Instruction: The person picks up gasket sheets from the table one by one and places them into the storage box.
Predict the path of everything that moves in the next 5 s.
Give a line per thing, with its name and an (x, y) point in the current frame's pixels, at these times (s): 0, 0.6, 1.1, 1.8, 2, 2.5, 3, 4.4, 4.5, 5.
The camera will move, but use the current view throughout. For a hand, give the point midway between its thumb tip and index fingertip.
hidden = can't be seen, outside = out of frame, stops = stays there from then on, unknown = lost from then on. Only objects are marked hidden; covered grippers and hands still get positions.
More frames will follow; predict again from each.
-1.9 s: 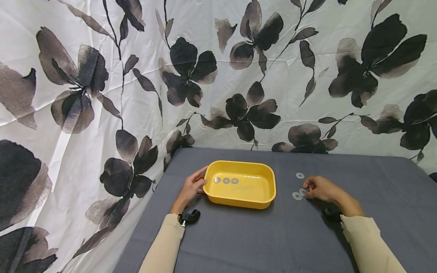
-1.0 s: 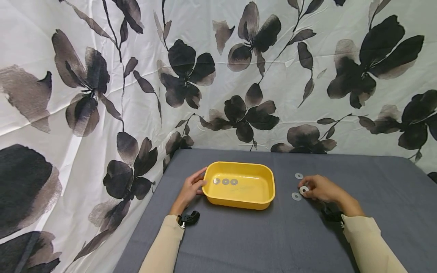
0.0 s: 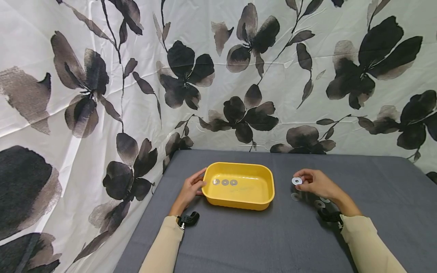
round silver metal gasket: (297, 181) (294, 178) (292, 178) (279, 177) (276, 175) (267, 173) (261, 172) (245, 173) stops
right hand: (301, 183) (297, 180) (296, 180) (283, 179) (280, 178) (273, 176) (265, 174) (250, 175) stops

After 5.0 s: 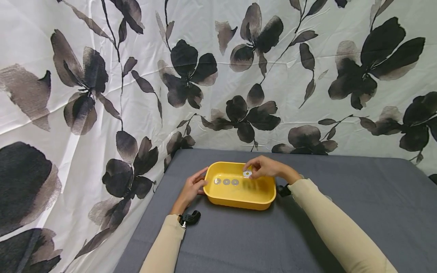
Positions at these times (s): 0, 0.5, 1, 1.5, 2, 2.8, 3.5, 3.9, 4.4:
round silver metal gasket: (247, 174) (246, 172) (245, 172) (247, 184) stops
right hand: (252, 175) (251, 174) (250, 173) (252, 170) (280, 164) (318, 186) (320, 190) (317, 190) (313, 184)

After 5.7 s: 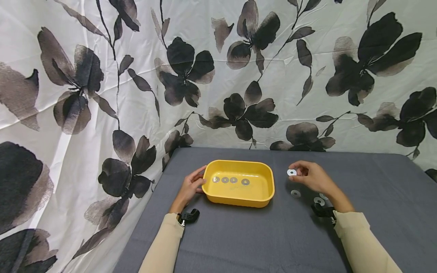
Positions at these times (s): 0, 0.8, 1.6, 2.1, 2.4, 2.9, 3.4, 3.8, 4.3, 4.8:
round silver metal gasket: (292, 172) (275, 173) (251, 166) (236, 165) (232, 165) (228, 169) (222, 174) (219, 177) (218, 180) (218, 182)
right hand: (295, 174) (279, 176) (254, 170) (240, 167) (236, 167) (232, 170) (225, 175) (223, 178) (222, 182) (221, 183)

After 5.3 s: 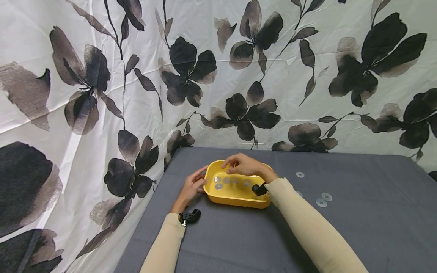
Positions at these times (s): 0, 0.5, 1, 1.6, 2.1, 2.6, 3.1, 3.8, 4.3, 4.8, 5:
round silver metal gasket: (326, 196) (326, 196) (326, 196) (326, 196) (326, 198) (326, 195) (322, 188) (313, 182) (306, 183) (299, 181) (295, 179)
right hand: (230, 171) (273, 163) (302, 177) (329, 195) (331, 199) (331, 197) (325, 190) (317, 185) (311, 184) (304, 182) (299, 181)

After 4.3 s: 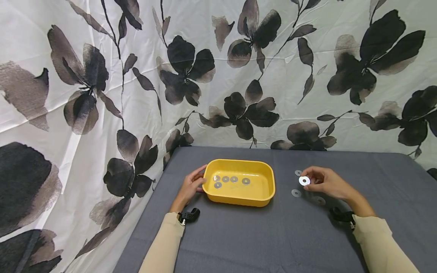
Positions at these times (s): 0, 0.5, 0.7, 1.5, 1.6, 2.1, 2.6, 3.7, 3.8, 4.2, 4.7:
round silver metal gasket: (305, 180) (297, 179) (293, 177) (267, 171) (265, 171) (247, 169) (234, 170) (229, 187) stops
right hand: (310, 183) (302, 180) (298, 179) (273, 173) (270, 173) (252, 170) (239, 172) (234, 182) (235, 179) (259, 165) (300, 167)

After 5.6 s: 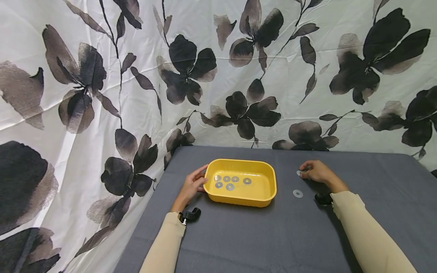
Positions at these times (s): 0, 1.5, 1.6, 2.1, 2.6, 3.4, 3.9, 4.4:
round silver metal gasket: (300, 173) (293, 163) (291, 161) (284, 158) (275, 159) (253, 164) (243, 176) (240, 179)
right hand: (307, 173) (298, 165) (296, 163) (288, 159) (279, 161) (257, 167) (247, 178) (244, 182)

